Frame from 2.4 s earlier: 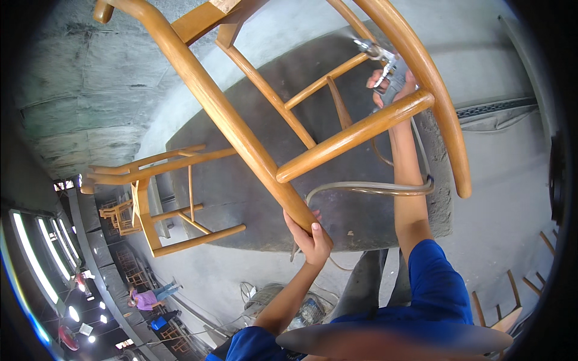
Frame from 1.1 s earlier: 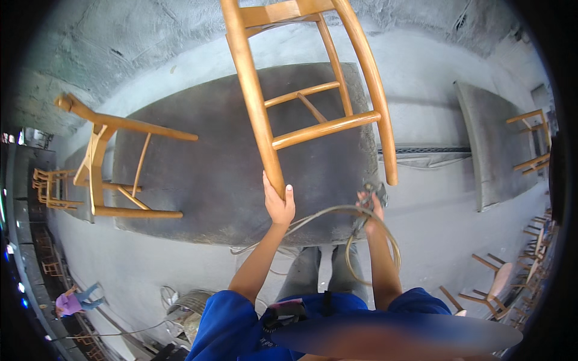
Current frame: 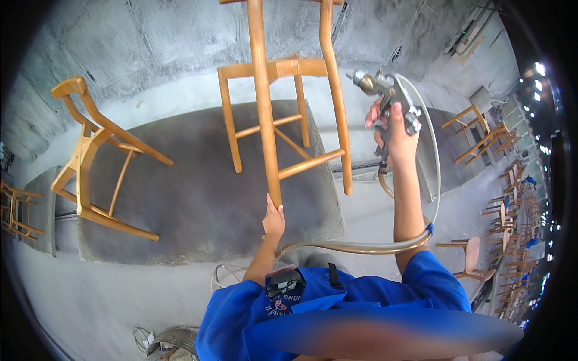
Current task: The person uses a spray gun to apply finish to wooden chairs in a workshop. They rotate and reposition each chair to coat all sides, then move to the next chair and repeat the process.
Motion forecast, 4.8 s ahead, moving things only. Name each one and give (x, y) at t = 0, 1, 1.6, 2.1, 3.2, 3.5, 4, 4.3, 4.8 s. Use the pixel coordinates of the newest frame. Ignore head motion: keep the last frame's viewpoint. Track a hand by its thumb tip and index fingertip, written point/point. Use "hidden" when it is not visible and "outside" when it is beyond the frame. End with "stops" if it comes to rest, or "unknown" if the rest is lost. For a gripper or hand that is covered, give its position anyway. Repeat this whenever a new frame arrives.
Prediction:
wooden chair frame: (284, 77) (282, 162) stops
metal spray gun: (388, 99) (413, 252) (419, 240) (450, 236) (418, 334) (351, 288) (353, 290) (339, 284) (293, 273)
spray gun hoses: (361, 247) (362, 277) (364, 289) (381, 298) outside (276, 338) (266, 359) (281, 353) (262, 344)
left hand: (281, 206)/(266, 195) (301, 168)/(259, 174) (294, 260)/(291, 269) (286, 312)/(281, 298) (197, 334)/(202, 331) (184, 331)/(186, 333) (202, 352)/(202, 351) (205, 349)/(207, 349) (191, 333)/(195, 334)
right hand: (395, 101)/(377, 104) (434, 246)/(411, 247) (438, 227)/(414, 233) (471, 222)/(446, 227) outside/(417, 316) (378, 289)/(354, 279) (369, 290)/(351, 283) (357, 279)/(338, 275) (308, 267)/(291, 266)

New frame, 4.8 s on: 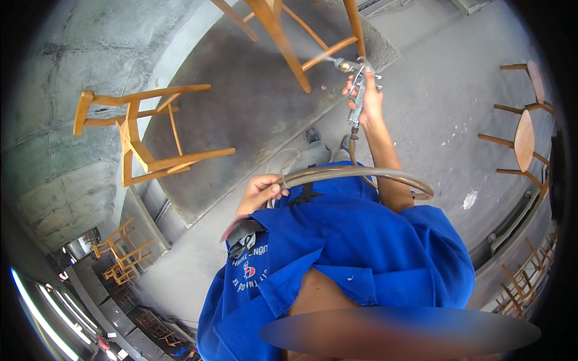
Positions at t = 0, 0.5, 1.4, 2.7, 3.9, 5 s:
wooden chair frame: (289, 27) (289, 27) (289, 27) outside (248, 22) (248, 22)
metal spray gun: (358, 83) (355, 99) (348, 125) (479, 58) (418, 162) (348, 141)
spray gun hoses: (361, 172) (344, 161) (304, 162) (368, 163) (270, 197) (276, 198)
left hand: (279, 186)/(286, 190) (246, 160)/(258, 169) (193, 30)/(183, 9) outside (255, 65)/(250, 40) (232, 157)/(237, 165)
right hand: (368, 69)/(352, 78) (351, 90)/(349, 103) (346, 123)/(343, 141) (512, 89)/(465, 44) (441, 233)/(412, 139) (372, 149)/(348, 133)

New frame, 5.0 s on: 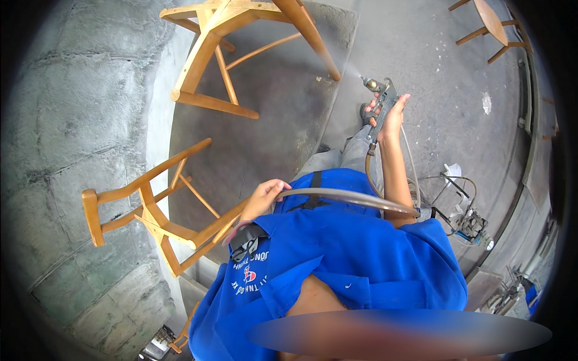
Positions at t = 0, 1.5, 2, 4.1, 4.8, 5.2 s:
wooden chair frame: (235, 32) (235, 32) (235, 32) (241, 7) (228, 12) (204, 71)
metal spray gun: (384, 101) (279, 96) (290, 84) (420, 61) (381, 111) (354, 95)
spray gun hoses: (352, 196) (334, 176) (315, 192) (379, 165) (440, 148) (425, 102)
left hand: (283, 182)/(291, 189) (269, 183)/(269, 172) (270, 198)/(266, 183) (186, 70)/(186, 65) (162, 62)/(169, 63) (210, 157)/(200, 144)
right hand: (409, 94)/(377, 95) (272, 104)/(280, 98) (292, 78)/(284, 88) (460, 63)/(411, 47) (393, 99)/(376, 109) (358, 84)/(354, 107)

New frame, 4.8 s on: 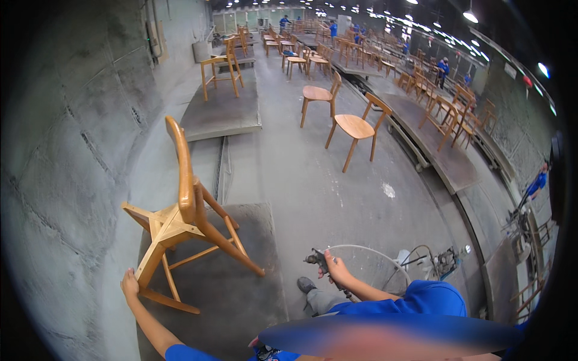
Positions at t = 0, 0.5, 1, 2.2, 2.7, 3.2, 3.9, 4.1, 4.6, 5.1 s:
wooden chair frame: (181, 227) (186, 282) (188, 255) (209, 229) (194, 213) stops
metal spray gun: (323, 264) (300, 266) (302, 241) (313, 224) (309, 179) (275, 202) (267, 227) (274, 232) (271, 257) (273, 263)
spray gun hoses: (375, 253) (347, 237) (337, 278) (338, 265) (338, 233) (318, 243) (318, 225) (323, 225) (328, 249) (331, 272)
left hand: (129, 269)/(133, 271) (210, 353)/(194, 344) (264, 290)/(252, 280) (260, 202)/(246, 195) (246, 218)/(238, 216) (304, 294)/(306, 300) (302, 268)/(295, 271) (311, 265)/(302, 269) (315, 275)/(307, 280) (308, 300)/(301, 306)
right hand: (326, 252)/(319, 266) (299, 257)/(303, 275) (302, 235)/(307, 250) (314, 215)/(314, 230) (321, 163)/(300, 185) (277, 186)/(271, 203) (264, 218)/(278, 231) (270, 218)/(284, 236) (266, 240)/(271, 263) (267, 259)/(277, 269)

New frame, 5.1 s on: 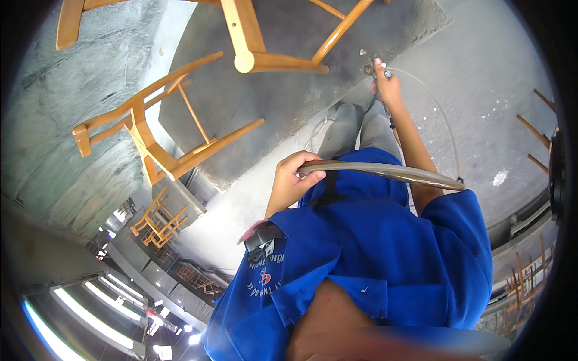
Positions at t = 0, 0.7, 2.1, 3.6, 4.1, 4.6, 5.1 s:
metal spray gun: (375, 70) outside outside hidden hidden hidden (82, 133)
spray gun hoses: (384, 171) (361, 152) (361, 107) (277, 196) (205, 191) (186, 94) (240, 289)
left hand: (326, 174)/(319, 163) (288, 153)/(282, 140) (301, 121)/(299, 101) (230, 160)/(227, 146) (216, 162)/(216, 146) (195, 167)/(194, 143) (228, 225)/(230, 212)
right hand: (375, 62)/(371, 78) (319, 0)/(330, 5) outside unknown

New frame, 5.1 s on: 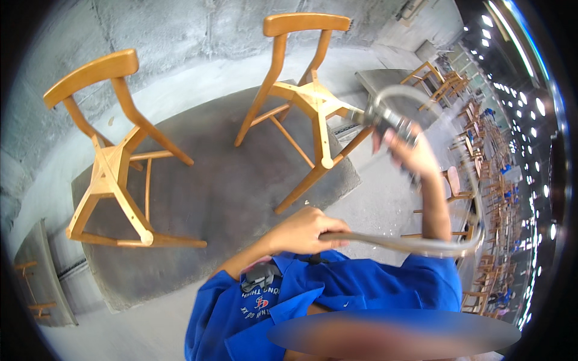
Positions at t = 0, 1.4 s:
spray gun hoses: (406, 244) (356, 282)
left hand: (346, 245)/(350, 231) (494, 214)/(490, 212)
right hand: (385, 131)/(376, 129) (366, 262)/(361, 267)

